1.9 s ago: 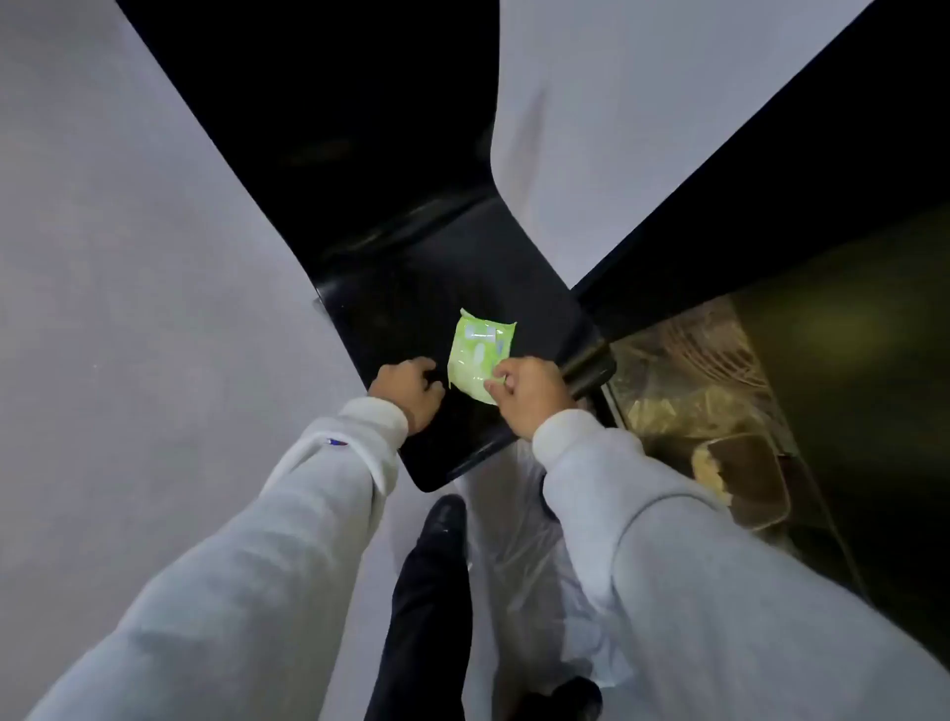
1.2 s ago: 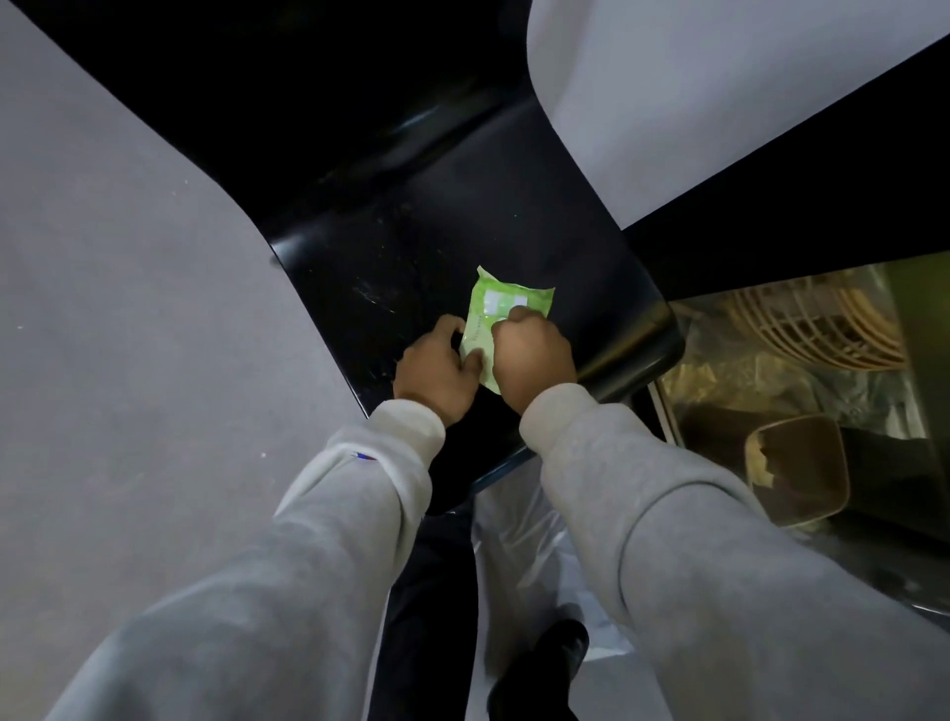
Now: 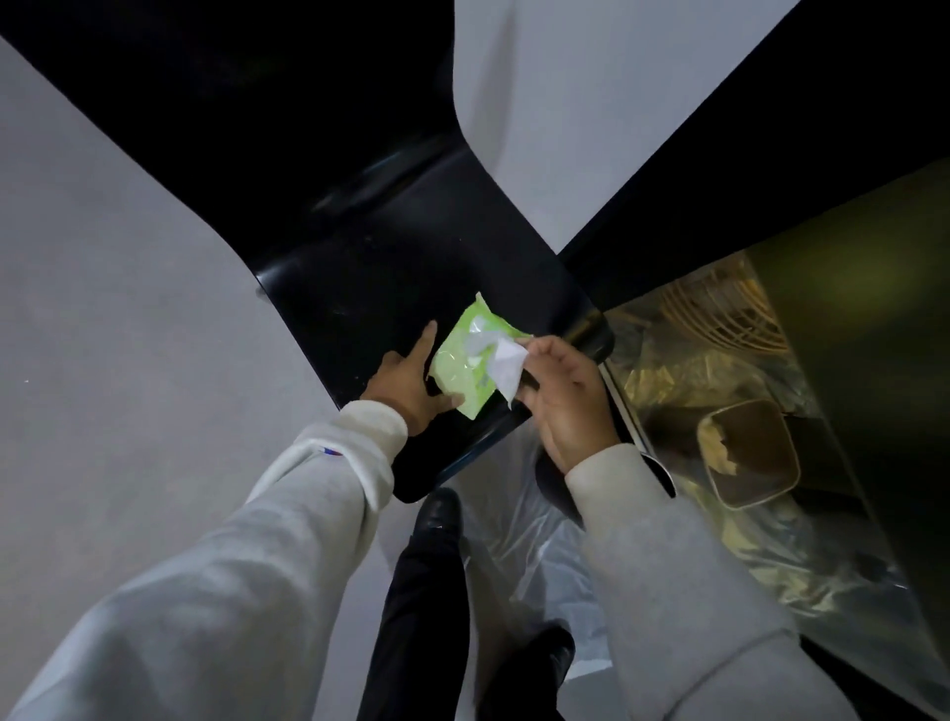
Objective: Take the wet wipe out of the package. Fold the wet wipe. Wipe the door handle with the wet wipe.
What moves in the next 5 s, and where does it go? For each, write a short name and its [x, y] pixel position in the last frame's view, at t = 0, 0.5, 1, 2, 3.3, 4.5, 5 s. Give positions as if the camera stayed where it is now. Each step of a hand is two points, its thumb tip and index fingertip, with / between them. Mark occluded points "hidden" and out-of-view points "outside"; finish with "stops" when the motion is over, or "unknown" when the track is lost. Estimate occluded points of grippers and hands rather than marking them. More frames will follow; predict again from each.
white wet wipe: [505, 364] [668, 467] outside hidden outside hidden hidden
left hand: [462, 392]/[428, 318] [577, 440]/[589, 389] outside unknown
right hand: [518, 358]/[514, 365] [750, 499]/[683, 456] outside unknown

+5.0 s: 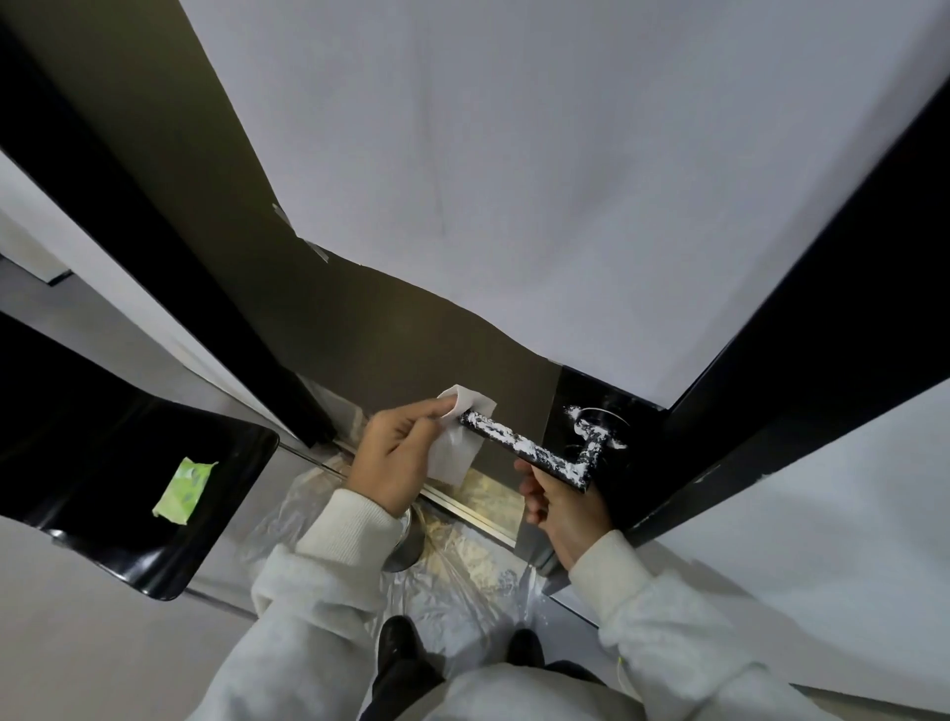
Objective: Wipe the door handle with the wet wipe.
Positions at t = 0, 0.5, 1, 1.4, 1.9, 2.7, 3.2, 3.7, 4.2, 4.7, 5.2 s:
white wet wipe: [459, 436] [457, 437] [460, 433] [459, 425] [463, 425] [460, 425] [469, 424] [467, 423] [454, 425] [474, 452] [473, 420]
left hand: [441, 409]/[464, 396] [443, 415]/[472, 408] [461, 411]/[462, 419] [468, 417]/[440, 403] [483, 412]/[464, 414] [484, 403]/[481, 412] [479, 408]/[486, 419] [492, 405]/[492, 420] [460, 407]/[469, 406] [460, 435]/[479, 430] [473, 411]/[487, 400]
right hand: [528, 467]/[518, 468] [546, 481]/[533, 469] [542, 481]/[528, 482] [543, 483]/[529, 483] [588, 482]/[551, 490] [611, 476]/[574, 498] [602, 474]/[609, 441] [601, 483]/[608, 449] [597, 486]/[609, 451] stops

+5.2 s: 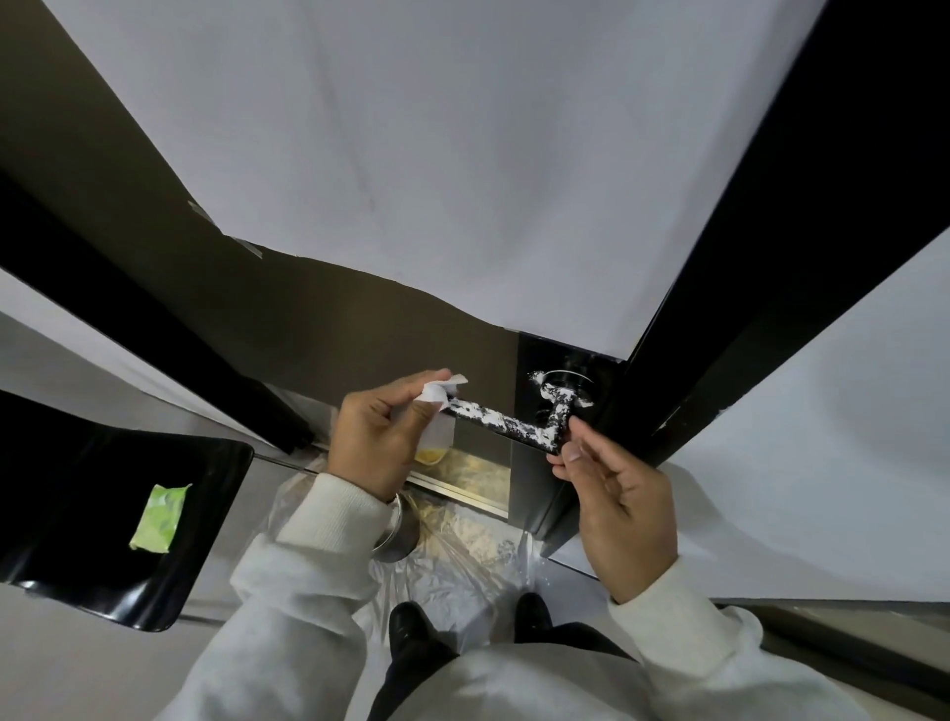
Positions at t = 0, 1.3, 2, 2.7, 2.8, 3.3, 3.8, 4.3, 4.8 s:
white wet wipe: [438, 401] [451, 413] [445, 414] [450, 405] [450, 404] [450, 406] [452, 411] [466, 431] [476, 443]
left hand: [437, 392]/[450, 379] [431, 437]/[450, 405] [429, 430]/[443, 394] [447, 409]/[463, 385] [458, 423]/[468, 396] [455, 438]/[463, 399] [454, 456]/[458, 409] [444, 431]/[459, 412] [455, 437]/[461, 437]

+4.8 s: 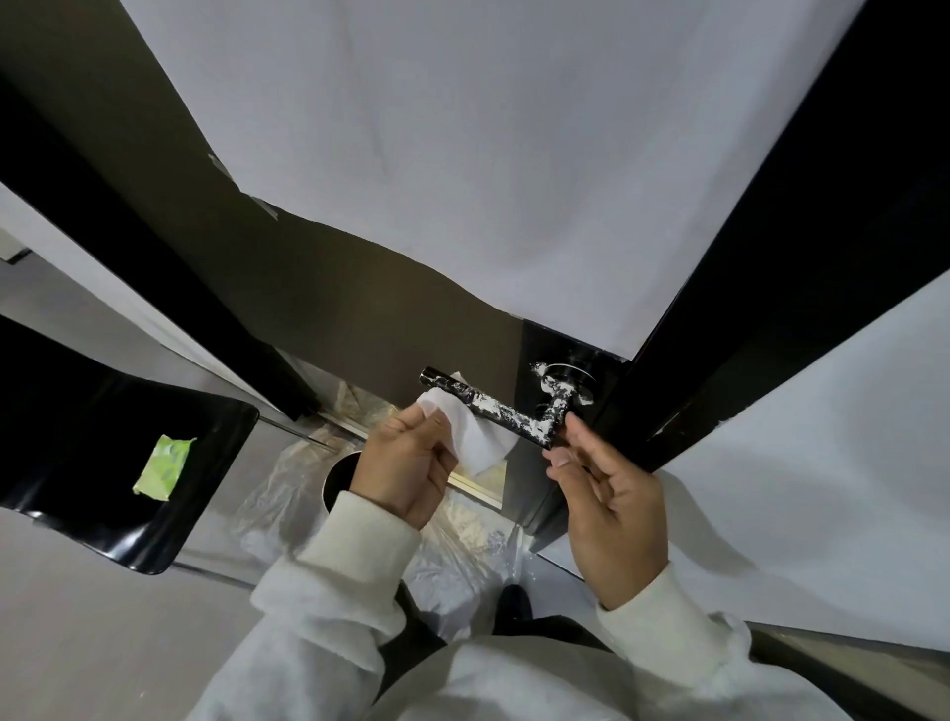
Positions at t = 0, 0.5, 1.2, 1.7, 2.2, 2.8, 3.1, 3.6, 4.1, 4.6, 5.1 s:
white wet wipe: [471, 428] [469, 428] [477, 425] [486, 416] [481, 422] [476, 434] [494, 423] [487, 425] [481, 420] [438, 391] [442, 383]
left hand: [450, 419]/[456, 420] [461, 412]/[468, 402] [469, 407]/[470, 401] [481, 397]/[479, 383] [462, 392]/[477, 398] [469, 407]/[470, 405] [492, 402]/[488, 402] [483, 408]/[485, 402] [470, 395]/[478, 391] [433, 360]/[436, 365] [456, 356]/[457, 352]
right hand: [556, 458]/[573, 412] [560, 458]/[573, 414] [559, 455]/[574, 412] [560, 455]/[573, 412] [558, 454]/[571, 412] [560, 454]/[574, 414] [561, 453]/[573, 412] [561, 456]/[574, 418] [562, 457]/[569, 422] [529, 465]/[536, 439] [521, 458]/[525, 438]

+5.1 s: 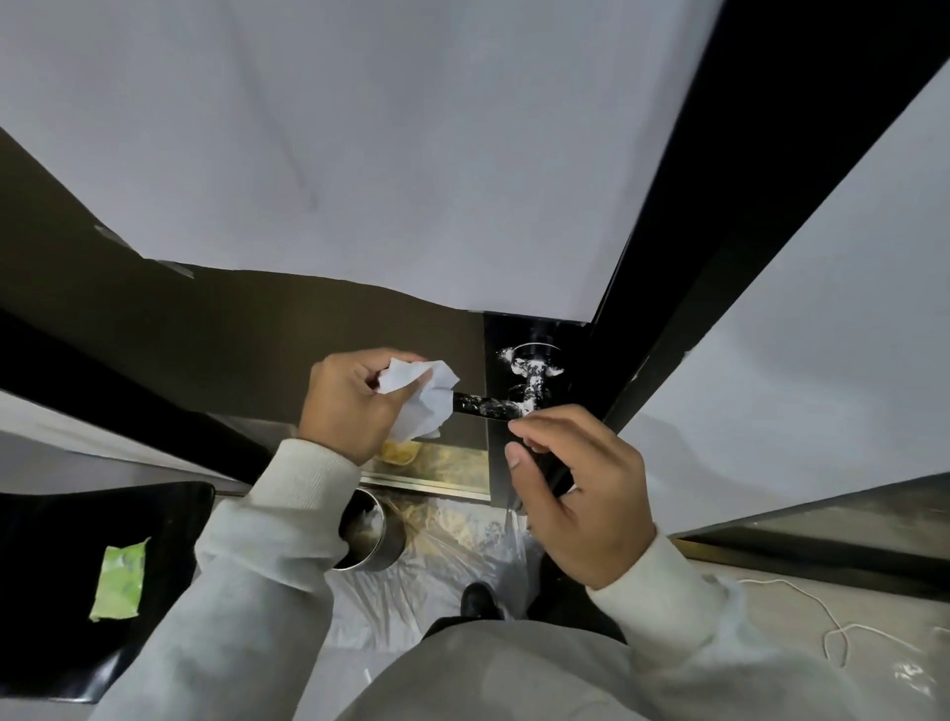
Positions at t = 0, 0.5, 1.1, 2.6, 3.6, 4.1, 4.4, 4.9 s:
white wet wipe: [420, 395] [359, 389] [449, 410] [488, 416] [470, 454] [539, 463] [539, 409] [525, 415]
left hand: [426, 366]/[425, 362] [336, 347]/[344, 357] [438, 380]/[450, 364] [492, 422]/[492, 382] [458, 423]/[450, 451] [464, 390]/[461, 366] [439, 365]/[450, 349] [439, 363]/[455, 359]
right hand: [521, 441]/[519, 423] [544, 425]/[538, 415] [449, 398]/[457, 395] [527, 418]/[528, 401] [510, 426]/[510, 391] [539, 441]/[573, 462] [526, 416]/[530, 386] [519, 399]/[523, 431]

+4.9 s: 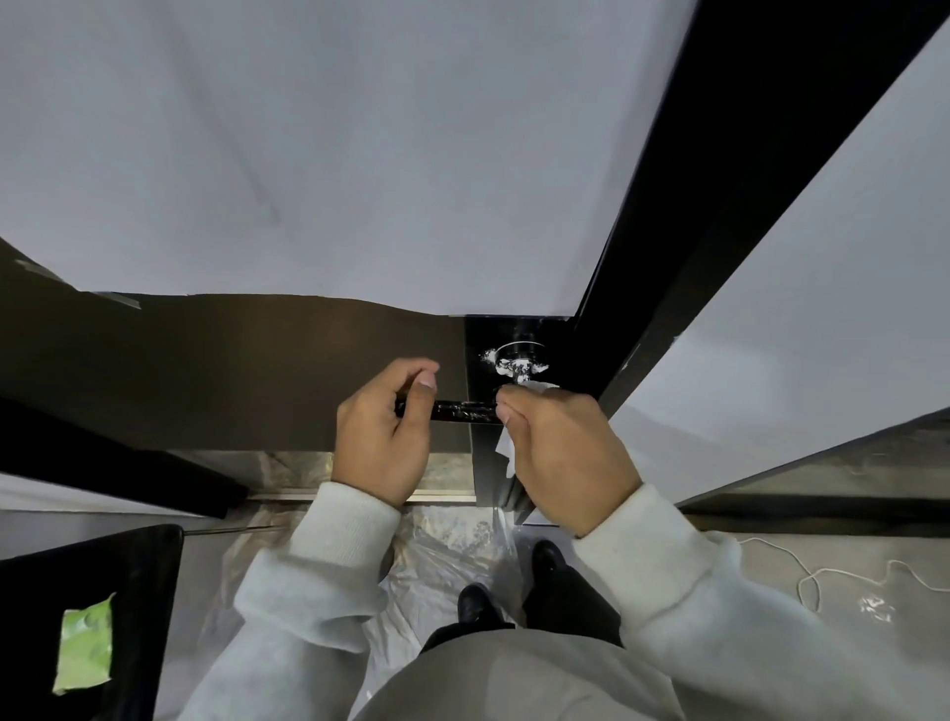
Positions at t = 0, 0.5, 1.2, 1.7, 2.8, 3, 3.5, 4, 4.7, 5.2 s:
white wet wipe: [518, 416] [515, 431] [516, 419] [476, 386] [447, 392] [450, 409] [530, 421] [543, 438] [522, 364] [496, 387]
left hand: [423, 372]/[439, 366] [417, 366]/[434, 355] [405, 361]/[421, 346] [377, 384]/[397, 376] [385, 395]/[421, 384] [380, 395]/[419, 381] [537, 408]/[521, 392] [537, 427]/[559, 456] [426, 386]/[433, 372] [414, 361]/[420, 340]
right hand: [509, 400]/[518, 433] [532, 425]/[523, 402] [509, 407]/[523, 399] [465, 403]/[476, 416] [474, 418]/[468, 368] [486, 448]/[467, 398] [518, 452]/[520, 434] [546, 452]/[531, 397] [520, 365]/[521, 343] [528, 375]/[520, 360]

